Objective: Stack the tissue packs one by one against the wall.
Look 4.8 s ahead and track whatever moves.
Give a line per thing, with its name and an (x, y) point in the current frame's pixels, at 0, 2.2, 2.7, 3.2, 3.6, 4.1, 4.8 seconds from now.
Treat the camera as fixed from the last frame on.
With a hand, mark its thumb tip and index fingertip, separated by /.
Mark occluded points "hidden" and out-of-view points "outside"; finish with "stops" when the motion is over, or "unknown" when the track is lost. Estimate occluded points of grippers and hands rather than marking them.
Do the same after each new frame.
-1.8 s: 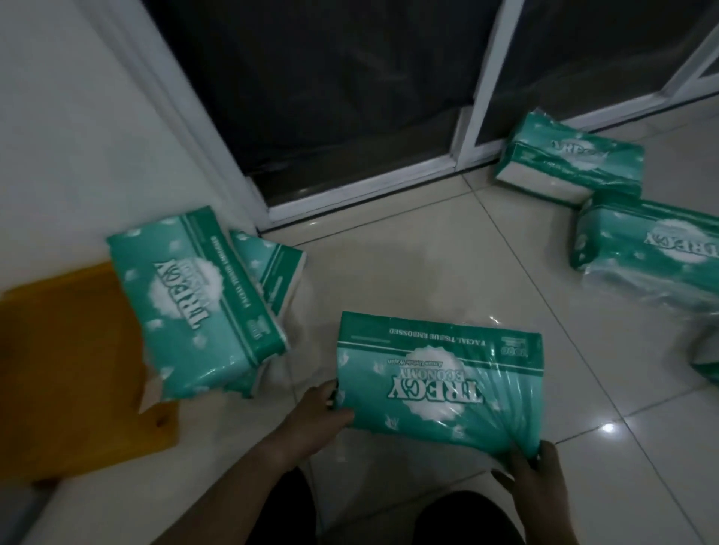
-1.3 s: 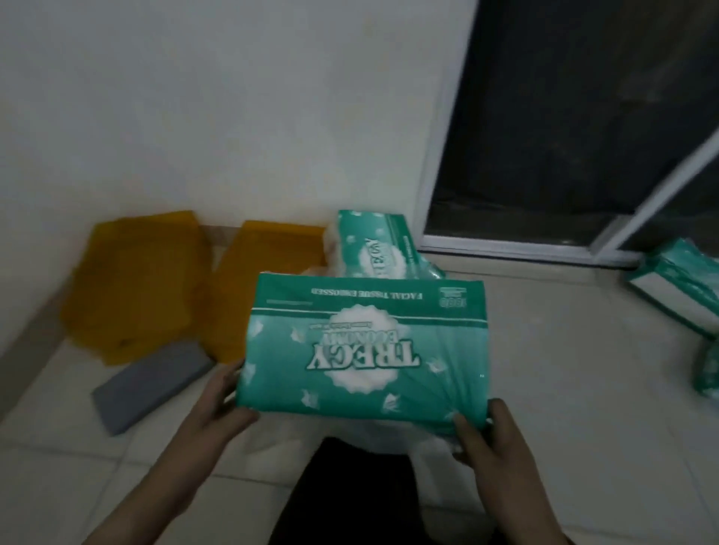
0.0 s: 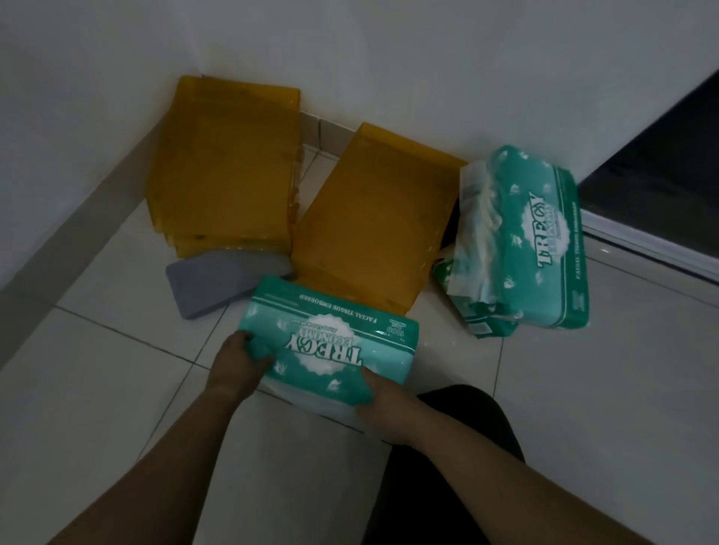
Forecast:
green tissue pack: (328, 346) hidden hidden hidden hidden hidden (291, 279)

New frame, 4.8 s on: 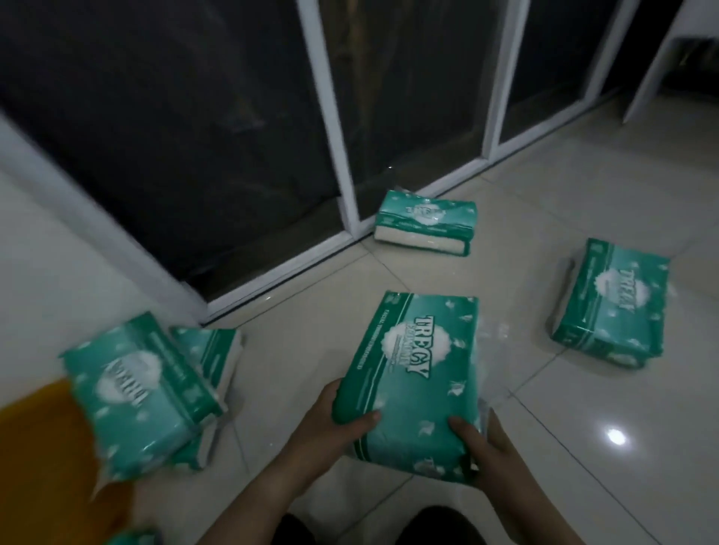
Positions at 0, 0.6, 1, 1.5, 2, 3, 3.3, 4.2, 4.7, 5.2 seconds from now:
green tissue pack: (413, 376) outside outside outside outside hidden hidden hidden hidden hidden
green tissue pack: (612, 301) (612, 301) (612, 301) (612, 301) (612, 301) (612, 301) (612, 301) (613, 300) (600, 308) (551, 331)
left hand: (381, 413)/(362, 381) outside outside outside outside (351, 468)/(352, 444) (463, 391)/(468, 374) (588, 306)/(600, 285) (571, 336)/(584, 312) (538, 355)/(539, 338)
right hand: (450, 419)/(457, 394) outside outside outside outside (386, 473)/(407, 412) (499, 412)/(522, 373) (608, 329)/(636, 334) (603, 339)/(632, 336) (555, 376)/(583, 375)

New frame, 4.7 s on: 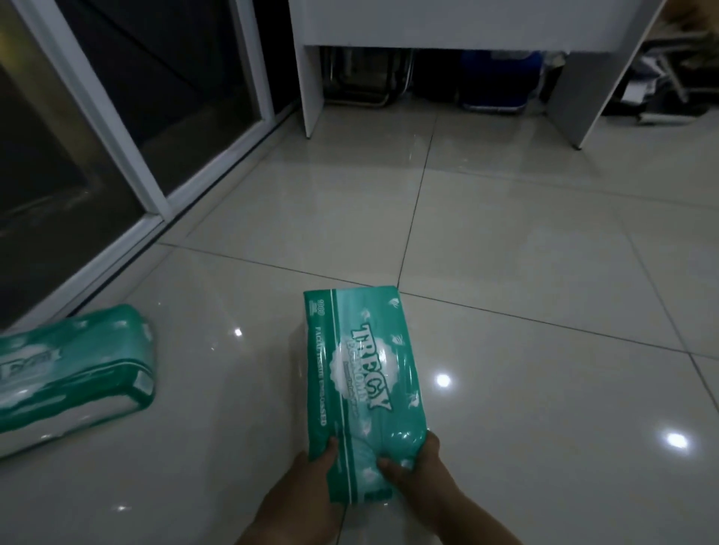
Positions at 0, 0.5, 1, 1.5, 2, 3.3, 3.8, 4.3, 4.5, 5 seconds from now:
green tissue pack: (362, 388) (305, 515) outside hidden hidden hidden hidden hidden hidden hidden
left hand: (338, 502)/(341, 429) outside unknown
right hand: (381, 468)/(408, 429) outside unknown

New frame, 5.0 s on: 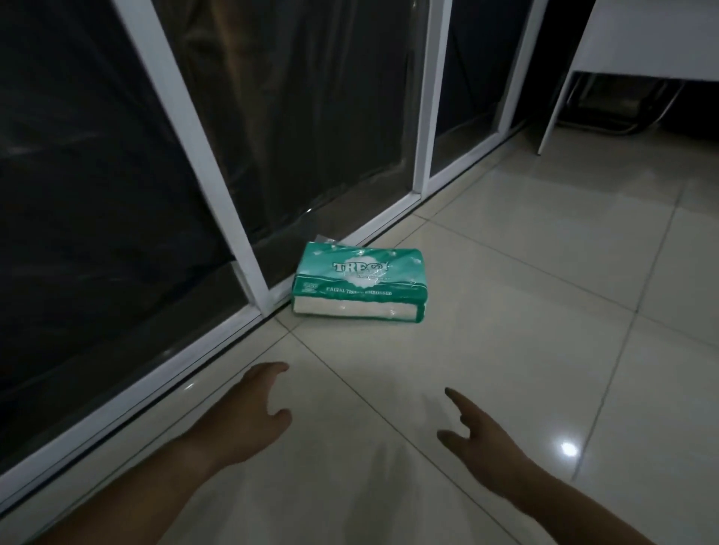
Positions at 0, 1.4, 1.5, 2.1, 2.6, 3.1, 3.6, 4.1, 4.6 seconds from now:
green tissue pack: (359, 281) (364, 286) (365, 286) (362, 371) (395, 525) (442, 529) outside outside outside
left hand: (292, 407)/(290, 356) (320, 299)/(299, 291) (320, 300)/(301, 291) (300, 408)/(299, 399) outside outside unknown
right hand: (438, 430)/(445, 384) (413, 355)/(422, 303) (413, 356)/(422, 306) (426, 414)/(427, 381) (493, 527)/(510, 542) outside unknown

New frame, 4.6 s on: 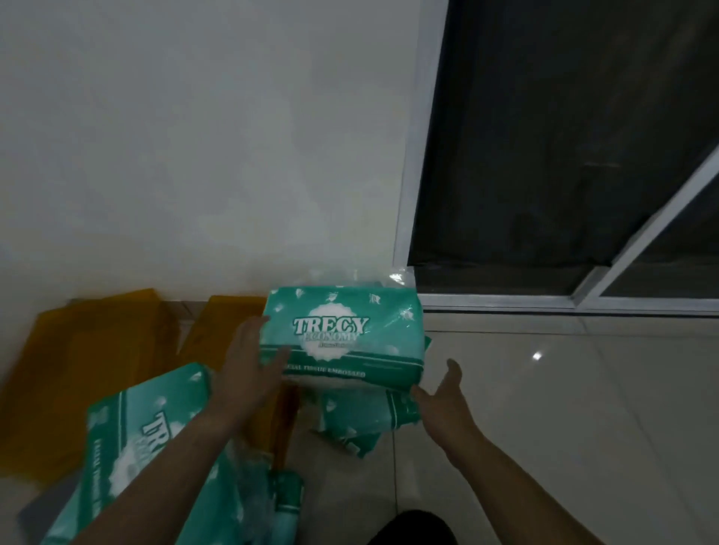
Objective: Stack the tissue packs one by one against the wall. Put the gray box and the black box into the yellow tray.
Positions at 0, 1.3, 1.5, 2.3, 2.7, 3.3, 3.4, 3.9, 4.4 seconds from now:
green tissue pack: (343, 334) (321, 320) (321, 320) (321, 320) (321, 320) (321, 320) (321, 320) (321, 320) hidden
yellow plastic tray: (88, 365) (88, 365) (88, 365) (88, 365) (88, 365) (79, 376) (65, 384) (53, 386) (77, 378)
left hand: (287, 342)/(270, 314) outside outside outside outside (22, 432)/(27, 410) outside/(1, 418) outside outside/(3, 446)
right hand: (408, 376)/(438, 352) outside/(420, 507) outside/(300, 530) outside/(28, 462) (31, 416)/(44, 365) (121, 407)/(114, 381) (107, 414)/(100, 387) (42, 413)/(71, 372) (102, 404)/(131, 373)

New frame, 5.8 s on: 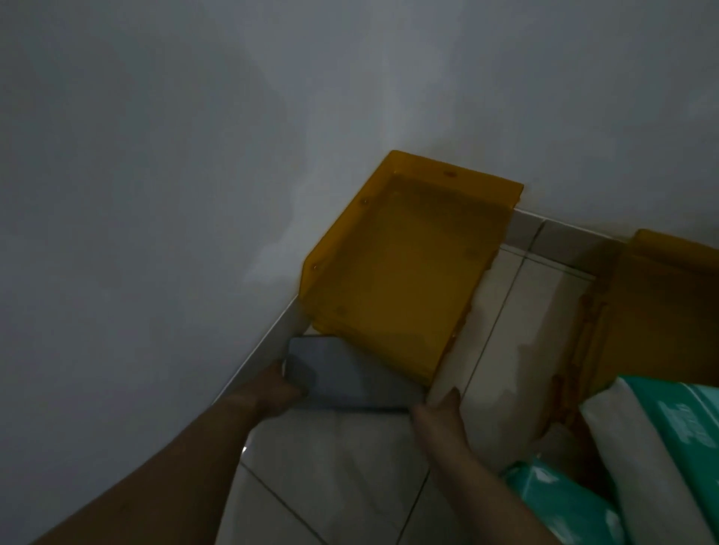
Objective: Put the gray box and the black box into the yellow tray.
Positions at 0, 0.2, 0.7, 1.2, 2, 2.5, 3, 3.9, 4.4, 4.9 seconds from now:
flat gray box: (351, 376) (353, 375) (319, 434) (356, 352) (356, 257) (387, 215) stops
left hand: (316, 386)/(290, 361) (308, 391)/(276, 357) (266, 424)/(250, 438) (262, 361)/(270, 384) (337, 305)/(330, 303) (365, 249)/(378, 245) (505, 271)/(491, 273) unknown
right hand: (410, 398)/(453, 382) (394, 389)/(412, 370) (367, 449)/(385, 441) (415, 352)/(431, 338) (333, 312)/(361, 298) (368, 272)/(369, 254) (466, 297)/(524, 215) unknown

